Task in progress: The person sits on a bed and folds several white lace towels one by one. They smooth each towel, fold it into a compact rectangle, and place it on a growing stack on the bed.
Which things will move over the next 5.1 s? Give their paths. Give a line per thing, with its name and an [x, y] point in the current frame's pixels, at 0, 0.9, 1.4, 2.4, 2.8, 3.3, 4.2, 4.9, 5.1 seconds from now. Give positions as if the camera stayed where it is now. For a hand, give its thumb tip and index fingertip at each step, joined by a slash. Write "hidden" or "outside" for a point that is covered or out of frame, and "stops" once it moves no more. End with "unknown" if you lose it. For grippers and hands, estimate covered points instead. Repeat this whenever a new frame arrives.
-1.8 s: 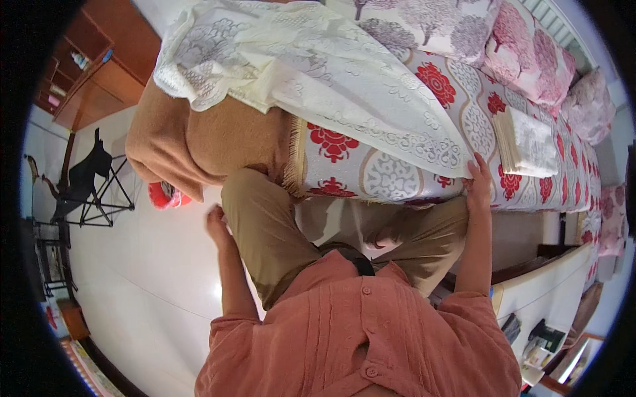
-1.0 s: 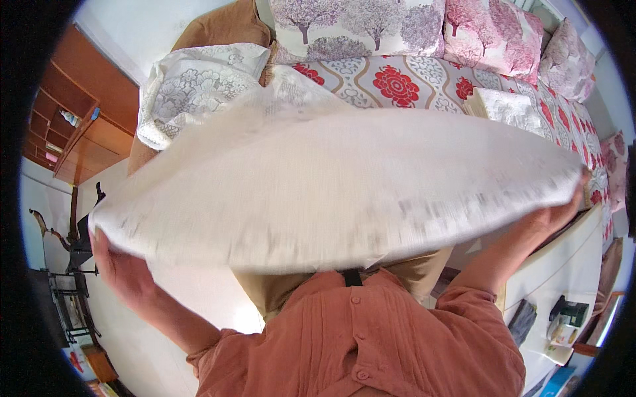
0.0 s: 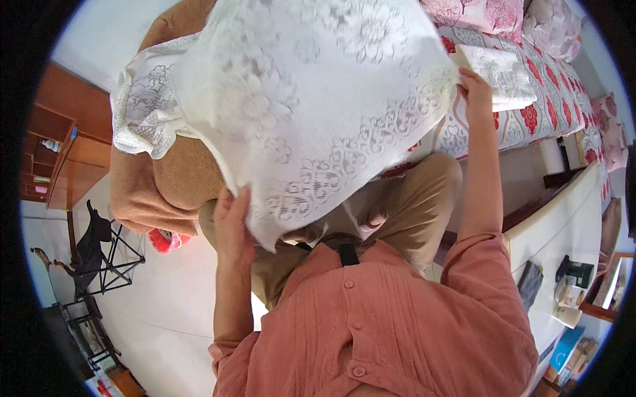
white lace towel with large flower pattern: [313, 104] [316, 116] [315, 111] [358, 98] [361, 99] [309, 29] [284, 143] [275, 145] [279, 146]
left hand: [245, 189]/[244, 176] [328, 291]/[342, 281] [335, 300]/[338, 295] [295, 185]/[316, 163] [206, 58]/[210, 46] [44, 163]/[40, 145] [178, 124]/[176, 114] [170, 129]/[167, 117] [186, 120]/[183, 118]
right hand: [462, 78]/[458, 69] [364, 229]/[357, 223] [304, 213]/[304, 198] [360, 185]/[359, 180] [463, 103]/[464, 102] [582, 69]/[578, 63] [364, 71]/[363, 67] [371, 81]/[374, 75] [373, 82]/[376, 76]

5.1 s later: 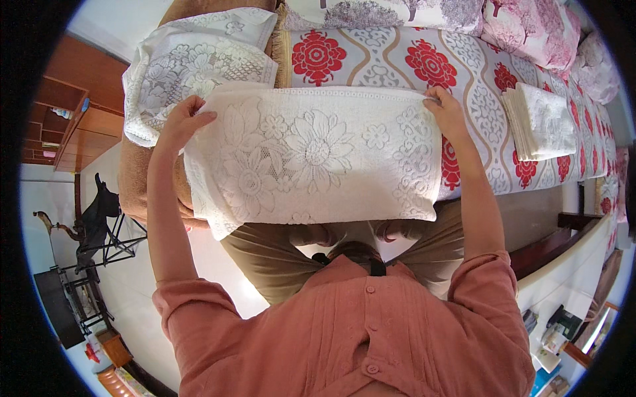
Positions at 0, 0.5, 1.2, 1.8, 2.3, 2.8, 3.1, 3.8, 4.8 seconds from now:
white lace towel with large flower pattern: [313, 156] [318, 153] [275, 21] [399, 131] [399, 123] [402, 127] [398, 123] [343, 135] [356, 134]
left hand: [209, 116]/[206, 111] [211, 100]/[205, 94] [64, 77]/[56, 70] [299, 193]/[304, 182] [297, 128]/[292, 112] [301, 116]/[295, 104] [279, 87]/[280, 69] [267, 184]/[265, 174] [332, 216]/[330, 196]

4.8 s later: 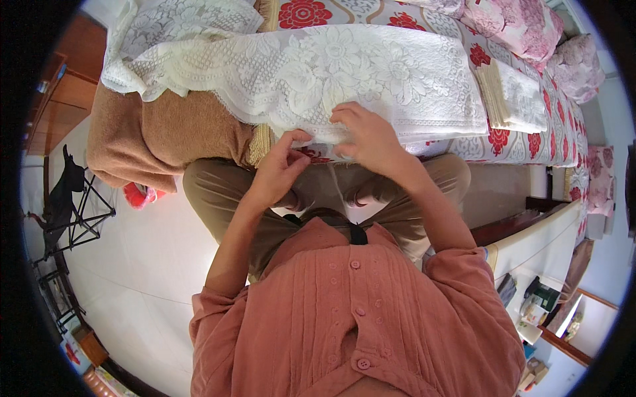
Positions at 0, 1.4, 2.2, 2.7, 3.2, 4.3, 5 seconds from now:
white lace towel with large flower pattern: [338, 79] [331, 86] [332, 87] [358, 88] [363, 87] [346, 93] [328, 91]
left hand: [308, 162]/[307, 142] [305, 161]/[306, 152] [289, 154]/[275, 147] [292, 150]/[287, 146] [288, 153]/[284, 154] [263, 129]/[259, 121] [213, 66]/[207, 62]
right hand: [343, 134]/[339, 121] [342, 107]/[344, 105] [318, 161]/[316, 154] [479, 130]/[482, 129] [483, 128]/[487, 129] [472, 126]/[481, 118] [372, 115]/[372, 107]

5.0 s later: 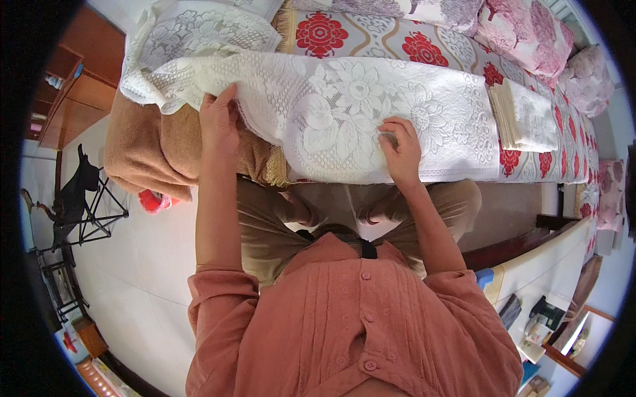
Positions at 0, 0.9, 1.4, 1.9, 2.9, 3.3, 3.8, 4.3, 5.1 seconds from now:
white lace towel with large flower pattern: [343, 114] [423, 121] [423, 121] [384, 104] [392, 103] [391, 105] [391, 111] [391, 120] [391, 118]
left hand: [231, 85]/[225, 80] [372, 54]/[364, 40] [372, 113]/[359, 95] [316, 103]/[306, 72] [337, 139]/[352, 117] [294, 124]/[292, 105] [283, 133]/[297, 104] [376, 82]/[379, 61] [334, 57]/[340, 49]
right hand: [384, 138]/[385, 130] [477, 119]/[453, 111] [459, 84]/[462, 81] [428, 75]/[435, 66] [453, 85]/[460, 75] [448, 139]/[459, 129] [448, 180]/[461, 159] [400, 105]/[411, 78] [450, 89]/[450, 82]

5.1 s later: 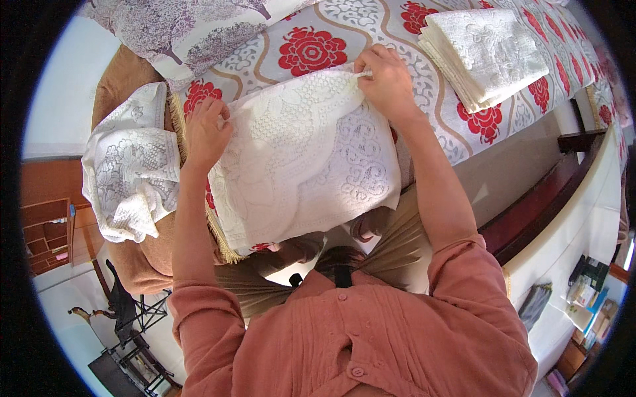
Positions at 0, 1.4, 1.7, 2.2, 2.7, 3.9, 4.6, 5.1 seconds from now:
white lace towel with large flower pattern: [306, 154] [297, 155] [279, 119] [292, 129] [282, 126] [302, 152] [297, 183] [337, 150]
left hand: [223, 124]/[221, 113] [204, 125]/[201, 120] [171, 99]/[170, 97] [231, 82]/[219, 62] [264, 156]/[255, 125] [288, 232]/[291, 218] [186, 175]/[186, 159] [298, 69]/[294, 58]
right hand: [363, 74]/[358, 66] [369, 66]/[374, 61] [356, 23]/[364, 13] [310, 51]/[309, 36] [298, 75]/[294, 49] [307, 254]/[282, 228] [313, 266]/[298, 253] [406, 168]/[410, 161]

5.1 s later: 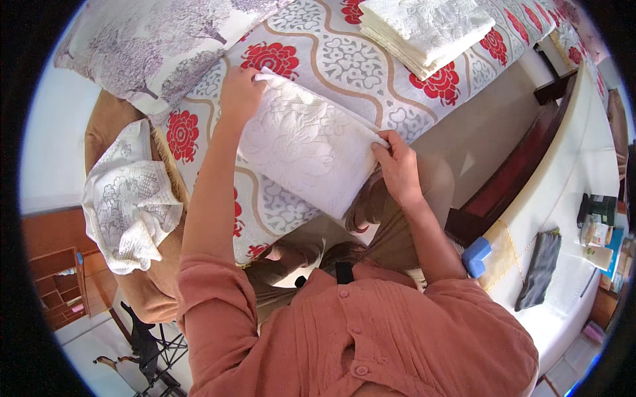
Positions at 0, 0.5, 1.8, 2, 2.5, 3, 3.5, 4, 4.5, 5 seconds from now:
white lace towel with large flower pattern: [308, 144] [310, 142] [287, 134] [288, 135] [287, 137] [289, 138] [285, 141] [286, 141] [283, 137] [363, 7]
left hand: [260, 80]/[256, 71] [266, 78]/[258, 69] [223, 166]/[212, 158] [223, 167]/[213, 160] [222, 169]/[212, 163] [223, 169]/[213, 163] [223, 170]/[211, 165] [224, 172]/[212, 166] [224, 163]/[222, 156] [279, 35]/[279, 22]
right hand: [375, 145]/[379, 139] [381, 141]/[387, 133] [439, 45]/[444, 39] [457, 41]/[456, 38] [462, 20]/[458, 25] [459, 35]/[472, 34] [402, 2]/outside [392, 22]/[398, 11] [331, 138]/[327, 125] outside

